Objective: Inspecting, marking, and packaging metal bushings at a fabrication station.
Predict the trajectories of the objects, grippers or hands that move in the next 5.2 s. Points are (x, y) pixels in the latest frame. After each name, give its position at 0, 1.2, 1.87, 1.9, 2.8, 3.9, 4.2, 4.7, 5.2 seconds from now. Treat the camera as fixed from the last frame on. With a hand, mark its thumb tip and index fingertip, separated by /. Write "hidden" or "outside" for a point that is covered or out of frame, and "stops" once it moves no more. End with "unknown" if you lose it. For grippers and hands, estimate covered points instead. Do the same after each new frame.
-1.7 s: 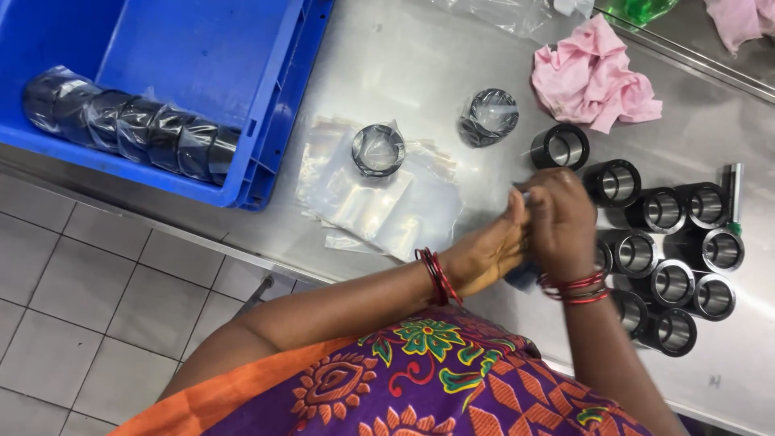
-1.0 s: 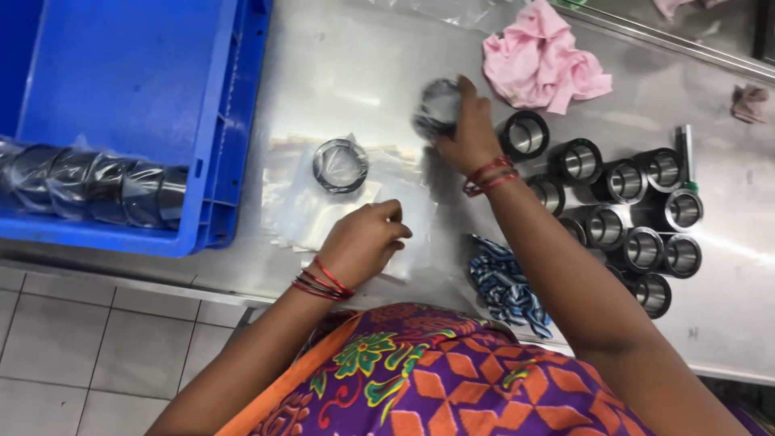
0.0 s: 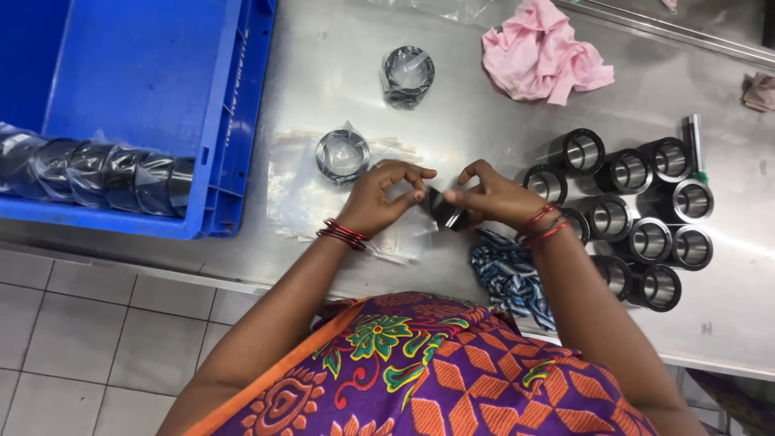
black metal bushing: (446, 208) (435, 194) (444, 94) stops
black metal bushing: (544, 187) (544, 187) (516, 192) (509, 193) (471, 209) (441, 185) (456, 189) (528, 98) (528, 98)
black metal bushing: (578, 151) (578, 151) (578, 151) (578, 151) (578, 151) (578, 151) (578, 151) (566, 150) (476, 200)
left hand: (419, 195)/(417, 192) (425, 209)/(421, 172) (410, 200)/(409, 196) (410, 200)/(408, 196) (418, 202)/(414, 196) (413, 206)/(416, 173) (420, 206)/(421, 182) (419, 212)/(413, 209) (412, 203)/(412, 199)
right hand: (451, 200)/(459, 182) (439, 205)/(449, 185) (498, 225)/(512, 170) (492, 227)/(505, 172) (468, 232)/(457, 180) (426, 205)/(434, 179) (432, 216)/(439, 191) (521, 159)/(578, 106) (465, 223)/(466, 176)

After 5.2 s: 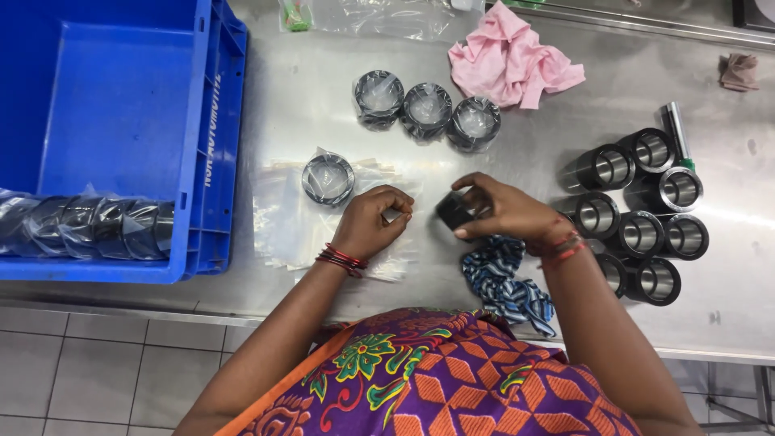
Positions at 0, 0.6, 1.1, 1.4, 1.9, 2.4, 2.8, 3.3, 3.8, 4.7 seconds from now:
black metal bushing: (459, 210) (425, 215) (420, 200) (428, 203) (470, 153) (461, 146) stops
black metal bushing: (548, 231) (548, 231) (548, 231) (548, 231) (548, 231) (548, 225) (435, 221) (426, 234) (431, 220) (520, 117)
left hand: (405, 216)/(404, 213) (424, 201)/(419, 198) (410, 213)/(408, 188) (417, 217)/(412, 192) (413, 224)/(408, 219) (404, 229)/(403, 224) (404, 224)/(399, 220) (426, 213)/(422, 209) (409, 227)/(416, 210) (411, 225)/(411, 221)
right hand: (457, 231)/(455, 185) (424, 236)/(419, 186) (424, 215)/(434, 191) (418, 221)/(433, 199) (491, 181)/(492, 148) (534, 253)/(528, 203) (443, 221)/(445, 187) (414, 252)/(409, 209) (434, 241)/(435, 210) (552, 222)/(618, 192)

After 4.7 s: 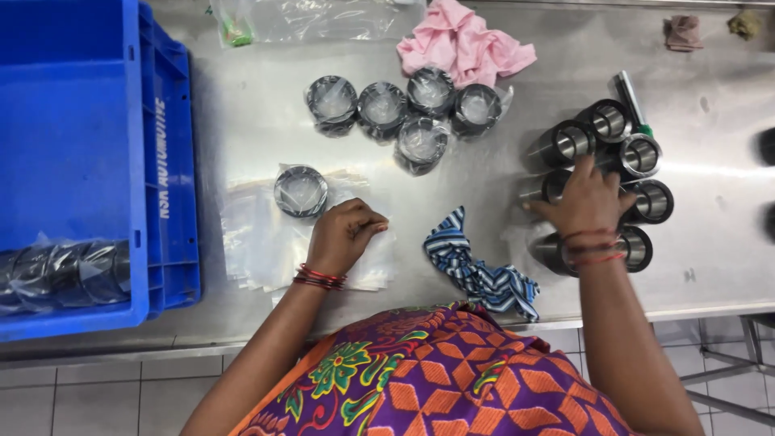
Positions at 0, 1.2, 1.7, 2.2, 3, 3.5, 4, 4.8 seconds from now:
black metal bushing: (552, 189) (399, 221) (413, 211) (477, 155) stops
black metal bushing: (567, 143) (567, 143) (567, 143) (559, 138) (409, 225) (373, 245) (377, 227) (343, 159)
left hand: (383, 228)/(382, 223) (390, 241)/(384, 200) (404, 226)/(397, 197) (385, 229)/(378, 229) (374, 224)/(371, 220) (385, 211)/(379, 209) (380, 232)/(376, 208) (382, 255)/(381, 245)
right hand: (525, 206)/(584, 168) (394, 224)/(403, 208) (415, 227)/(425, 212) (532, 154)/(566, 109) (427, 229)/(422, 193) (388, 252)/(381, 203) (401, 241)/(398, 207) (446, 199)/(434, 165)

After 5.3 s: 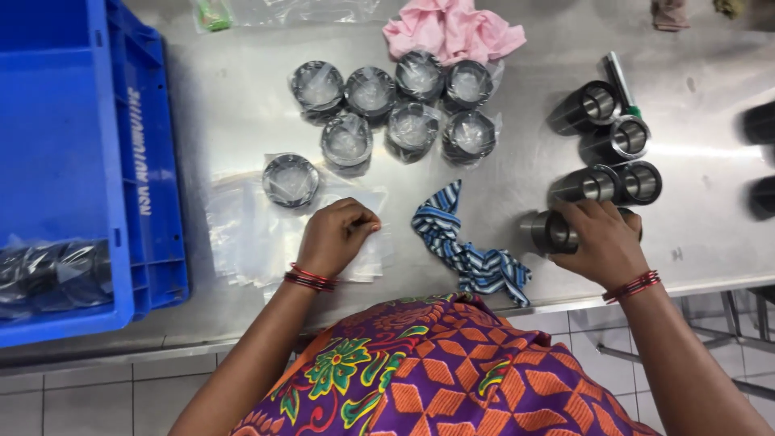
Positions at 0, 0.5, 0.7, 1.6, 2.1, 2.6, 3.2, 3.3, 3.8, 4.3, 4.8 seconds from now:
black metal bushing: (552, 231) (397, 232) (393, 230) (372, 219) (383, 163) (365, 143) stops
black metal bushing: (593, 104) (593, 104) (593, 104) (593, 104) (593, 104) (588, 110) (408, 215) (397, 222) (373, 225) (381, 211) (396, 187)
left hand: (376, 225)/(375, 222) (372, 227)/(368, 222) (378, 218)/(383, 208) (378, 228)/(367, 200) (375, 246)/(376, 233) (382, 226)/(377, 227) (373, 219)/(368, 215) (372, 216)/(368, 213) (363, 199)/(361, 199) (368, 214)/(371, 196) (377, 243)/(376, 225)
right hand: (553, 258)/(553, 206) (416, 228)/(407, 201) (419, 217)/(403, 186) (385, 237)/(392, 207) (403, 184)/(389, 170) (566, 143)/(580, 95) (420, 229)/(408, 185) (404, 221)/(401, 189) (373, 242)/(368, 193) (395, 238)/(394, 200) (412, 209)/(410, 186)

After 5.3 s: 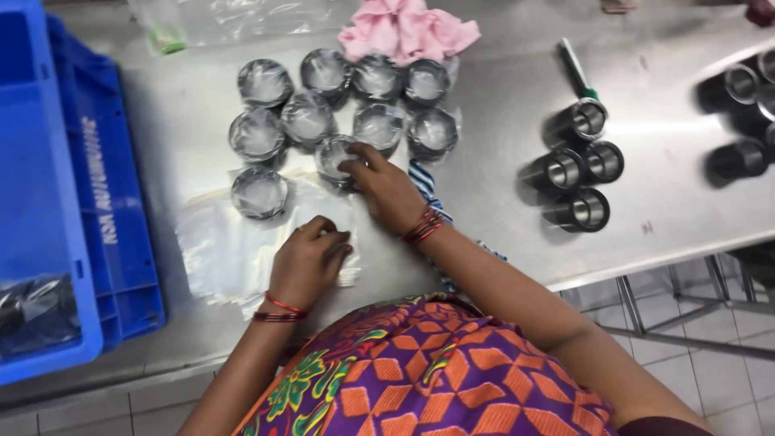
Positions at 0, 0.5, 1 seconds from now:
black metal bushing: (339, 160) (323, 166) (323, 166)
black metal bushing: (558, 170) (532, 169) (412, 199)
left hand: (347, 250)/(346, 243) (344, 234)/(341, 233) (349, 237)/(343, 231)
right hand: (363, 183)/(350, 165) (534, 200)/(533, 145) (433, 222)/(408, 171)

